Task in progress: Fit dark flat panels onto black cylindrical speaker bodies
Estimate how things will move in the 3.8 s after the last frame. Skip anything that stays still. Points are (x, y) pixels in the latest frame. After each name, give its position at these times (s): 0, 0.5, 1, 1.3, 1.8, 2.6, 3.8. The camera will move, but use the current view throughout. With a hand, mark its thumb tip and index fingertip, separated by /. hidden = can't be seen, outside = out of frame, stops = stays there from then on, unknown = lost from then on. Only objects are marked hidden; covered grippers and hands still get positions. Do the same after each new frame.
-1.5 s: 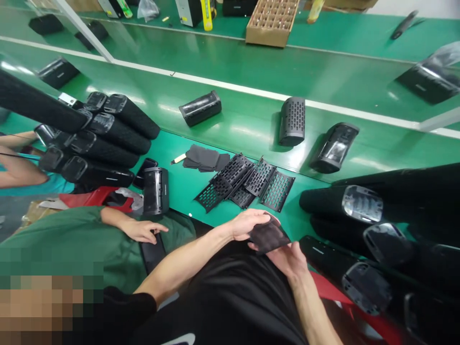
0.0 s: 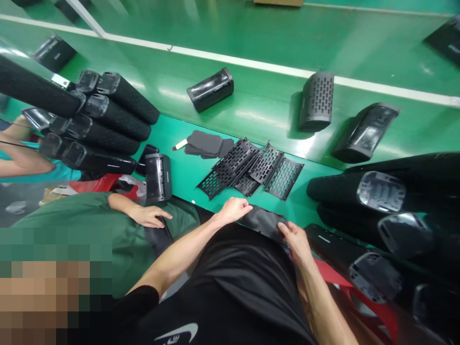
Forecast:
dark flat mesh sheet: (262, 221) (260, 219) (265, 220) (268, 220) (272, 219) (274, 214) (274, 208)
black perforated grille panel: (262, 223) (260, 220) (265, 221) (268, 221) (271, 220) (274, 215) (274, 208)
left hand: (251, 207)/(247, 213) (247, 209)/(243, 205) (249, 204)/(243, 201) (251, 203)/(245, 197) (249, 202)/(246, 196) (251, 202)/(250, 192) (250, 196)/(250, 187)
right hand: (279, 223)/(279, 224) (278, 219)/(283, 218) (285, 218)/(288, 220) (292, 220)/(297, 220) (300, 218)/(302, 215) (302, 212)/(305, 210) (299, 203)/(304, 203)

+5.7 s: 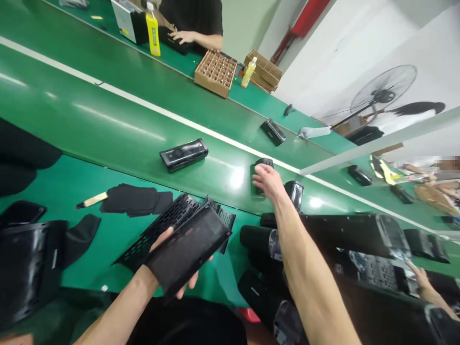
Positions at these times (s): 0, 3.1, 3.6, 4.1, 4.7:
black cylindrical speaker body: (293, 196) (249, 260) (245, 268) (234, 265) (230, 264)
dark flat mesh sheet: (188, 249) (153, 303) (163, 314) (179, 319) hidden
black perforated grille panel: (188, 251) (151, 304) (161, 316) (175, 322) (187, 321)
left hand: (174, 228)/(209, 262) (122, 325)/(180, 279) (139, 337)/(173, 283) (166, 339)/(191, 279) (184, 333)/(200, 270)
right hand: (244, 182)/(248, 179) (254, 296)/(248, 264) (236, 318)/(239, 259) (209, 318)/(236, 246) (210, 303)/(233, 244)

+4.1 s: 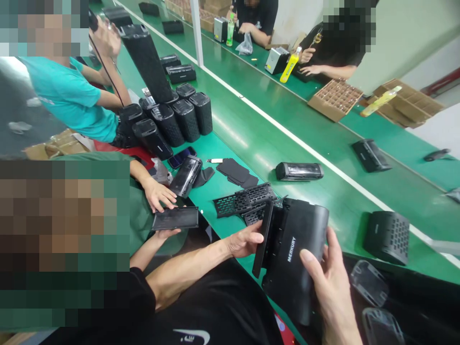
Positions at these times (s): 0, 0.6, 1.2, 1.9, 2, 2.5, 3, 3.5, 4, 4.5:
black cylindrical speaker body: (296, 259) (291, 254) (294, 248) (308, 266) (307, 267) (322, 259) (303, 252) (309, 265) (303, 278) (290, 286)
black perforated grille panel: (264, 240) (268, 246) (276, 246) (289, 274) (289, 275) (292, 273) (295, 271) (297, 279) (295, 293) (283, 301)
left hand: (263, 239)/(278, 226) (273, 246)/(284, 227) (282, 241)/(283, 217) (278, 238)/(289, 208) (280, 238)/(289, 211) (285, 220)/(275, 208) (271, 219)/(281, 227) (274, 250)/(274, 218) (269, 266)/(269, 228) (263, 269)/(260, 239)
right hand: (300, 248)/(326, 229) (296, 245)/(320, 228) (307, 247)/(319, 228) (306, 303)/(323, 282) (305, 302)/(320, 282) (308, 298)/(341, 268) (318, 287)/(332, 250) (310, 290)/(333, 268) (319, 312)/(329, 283) (306, 324)/(313, 298)

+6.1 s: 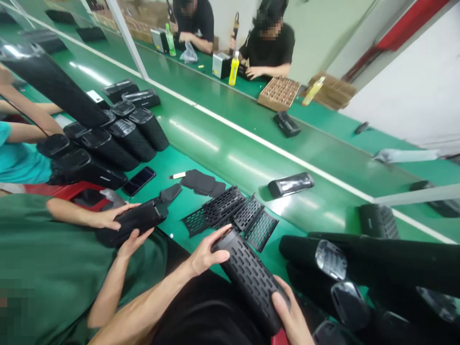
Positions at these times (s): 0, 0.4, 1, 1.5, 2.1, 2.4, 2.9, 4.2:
black cylindrical speaker body: (252, 283) (247, 228) (268, 160) (274, 169) stops
black perforated grille panel: (252, 280) (253, 221) (271, 155) (277, 166) stops
dark flat mesh sheet: hidden hidden (200, 181) (196, 185) (193, 182) (213, 211) (220, 252) (239, 275)
black perforated grille panel: (262, 230) (262, 230) (262, 230) (262, 230) (262, 230) (262, 230) (261, 255) (242, 265)
left hand: (229, 255)/(232, 226) (228, 196)/(224, 186) (193, 185)/(194, 186) (193, 189)/(195, 188) (184, 185)/(189, 188) (207, 200)/(205, 210) (220, 226)/(215, 236) (225, 259)/(223, 263)
right hand: (274, 292)/(274, 273) (246, 236)/(261, 210) (259, 160)/(274, 160) (202, 189)/(204, 191) (206, 177)/(208, 181) (245, 226)/(245, 230) (266, 263)/(266, 262) (256, 277)/(258, 292)

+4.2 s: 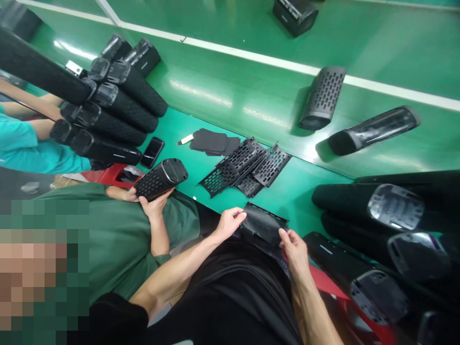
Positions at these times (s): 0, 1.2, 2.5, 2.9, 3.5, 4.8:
black cylindrical speaker body: (374, 131) (374, 131) hidden (340, 169) (335, 175) (335, 175)
dark flat mesh sheet: (262, 227) (265, 226) (233, 188) (228, 202) (236, 209) (266, 233)
black perforated grille panel: (264, 218) (265, 228) (238, 189) (234, 202) (242, 209) (267, 232)
left hand: (246, 215)/(245, 218) (250, 206)/(245, 202) (213, 178)/(213, 177) (210, 190)/(210, 187) (217, 194)/(217, 190) (241, 214)/(239, 204)
right hand: (280, 228)/(284, 240) (286, 220)/(291, 225) unknown

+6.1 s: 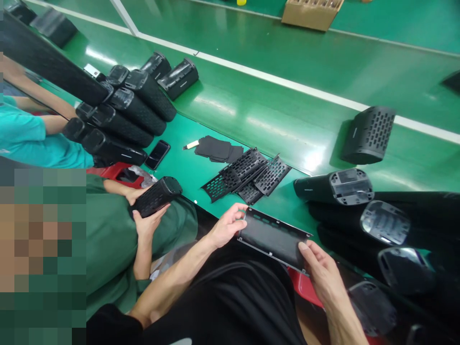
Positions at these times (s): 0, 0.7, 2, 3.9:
dark flat mesh sheet: (273, 240) (273, 240) (274, 243) (236, 206)
black perforated grille panel: (274, 238) (274, 238) (275, 240) (237, 207)
left hand: (249, 225)/(249, 212) (249, 228)/(249, 212) (238, 207)/(247, 212) (194, 181)/(215, 177)
right hand: (300, 243)/(303, 253) (300, 243)/(299, 250) (310, 239)/(302, 244) (277, 240)/(303, 228)

